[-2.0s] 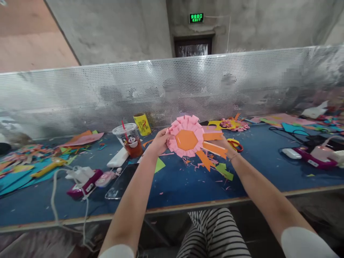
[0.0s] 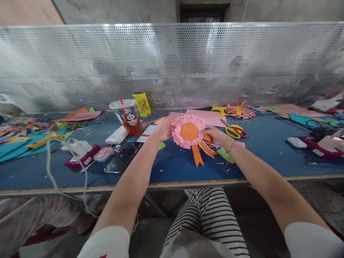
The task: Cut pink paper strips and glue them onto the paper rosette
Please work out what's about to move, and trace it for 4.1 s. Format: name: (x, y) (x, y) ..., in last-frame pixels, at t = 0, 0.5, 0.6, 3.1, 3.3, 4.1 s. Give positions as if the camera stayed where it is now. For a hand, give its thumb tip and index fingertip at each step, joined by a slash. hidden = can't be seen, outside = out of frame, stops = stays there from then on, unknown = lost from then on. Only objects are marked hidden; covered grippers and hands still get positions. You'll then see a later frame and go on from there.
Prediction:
pink and orange paper rosette: (189, 132) (193, 127) (192, 128) (193, 143) stops
large pink paper sheet: (173, 117) (173, 117) (173, 117) (180, 113) (166, 101) (192, 116)
yellow and red scissors: (235, 131) (235, 131) (235, 131) (234, 125) (233, 124) (228, 118)
left hand: (177, 120)/(180, 124) (186, 132)/(184, 127) (184, 132)/(183, 127) (169, 119)/(171, 120) (159, 110)/(160, 113) (173, 116)/(171, 117)
right hand: (199, 133)/(199, 130) (202, 129)/(206, 130) (202, 131)/(204, 132) (229, 123)/(233, 126) unknown

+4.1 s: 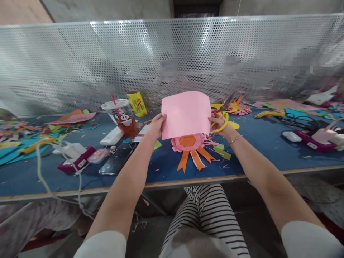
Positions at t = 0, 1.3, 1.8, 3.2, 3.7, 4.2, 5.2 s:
large pink paper sheet: (186, 115) (188, 117) (191, 109) (172, 88) (172, 88) (170, 87) (176, 94)
yellow and red scissors: (222, 115) (223, 116) (230, 112) (210, 118) (210, 118) (209, 117) hidden
left hand: (168, 115)/(166, 116) (165, 116)/(166, 115) (175, 124)/(175, 122) (165, 115)/(163, 117) (165, 115)/(163, 117) (165, 114)/(163, 116) (165, 116)/(163, 119)
right hand: (208, 119)/(212, 118) (211, 121)/(218, 121) (214, 115)/(223, 114) (203, 118)/(209, 124) stops

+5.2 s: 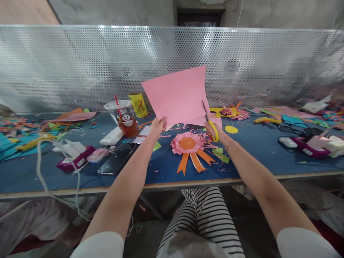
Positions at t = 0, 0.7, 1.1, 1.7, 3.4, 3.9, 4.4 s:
large pink paper sheet: (178, 97) (181, 100) (182, 102) (184, 104) (190, 109) (189, 110) (191, 113)
left hand: (166, 118)/(164, 121) (168, 118)/(165, 122) (170, 120)/(166, 123) (171, 121)/(168, 123) (174, 124)/(172, 125) (174, 125)/(173, 124) (176, 126)/(175, 126)

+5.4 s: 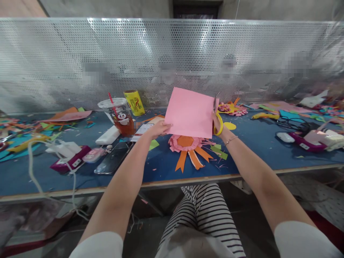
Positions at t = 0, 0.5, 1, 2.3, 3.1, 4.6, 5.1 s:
pink and orange paper rosette: (185, 142) (185, 142) (185, 142) (188, 144) (186, 135) (185, 131) (185, 136)
large pink paper sheet: (190, 113) (192, 116) (170, 106) (167, 117) stops
yellow and red scissors: (217, 116) (219, 116) hidden (231, 128) stops
pink paper strip: (217, 105) (217, 105) (217, 105) (206, 130) (204, 127) (208, 128) (208, 129)
left hand: (174, 126)/(172, 127) (174, 129)/(170, 130) (164, 124)/(161, 123) (181, 141)/(181, 129) (179, 130)/(175, 124) (177, 130)/(176, 125) (180, 135)/(177, 131)

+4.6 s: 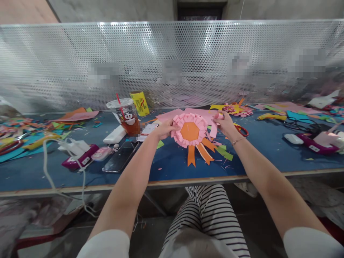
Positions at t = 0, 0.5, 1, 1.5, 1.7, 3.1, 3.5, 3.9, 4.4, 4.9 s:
pink paper strip: (213, 128) (214, 129) (205, 133) (202, 133) (200, 133) (200, 130) (204, 132) (203, 131) (203, 134) (203, 135)
yellow hot glue gun: (272, 116) (272, 116) (272, 116) (272, 116) (272, 116) (272, 116) (266, 109) (259, 101) (229, 120) (226, 124)
left hand: (182, 129)/(181, 125) (184, 134)/(182, 131) (189, 129)/(188, 124) (199, 138)/(199, 138) (195, 133)/(195, 133) (191, 138)/(196, 135) (199, 138)/(199, 141) (194, 137)/(197, 138) stops
right hand: (214, 120)/(218, 112) (213, 121)/(217, 113) (207, 122)/(211, 116) (203, 120)/(204, 118) (202, 121)/(203, 118) (286, 117)/(285, 110) unknown

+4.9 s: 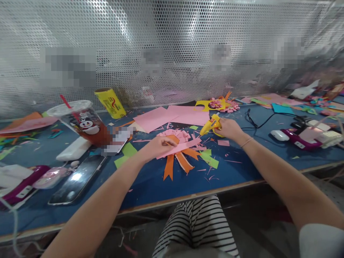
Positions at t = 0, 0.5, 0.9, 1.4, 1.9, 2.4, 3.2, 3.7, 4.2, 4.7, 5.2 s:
pink paper strip: (180, 148) (180, 148) (180, 148) (179, 148) (178, 151) (187, 139) (192, 145) stops
left hand: (173, 148)/(177, 149) (173, 149)/(178, 149) (173, 149)/(177, 149) (173, 149)/(176, 150) (168, 152)/(177, 149) (186, 141)/(180, 147) (191, 145)/(187, 148) (186, 144)/(185, 149) stops

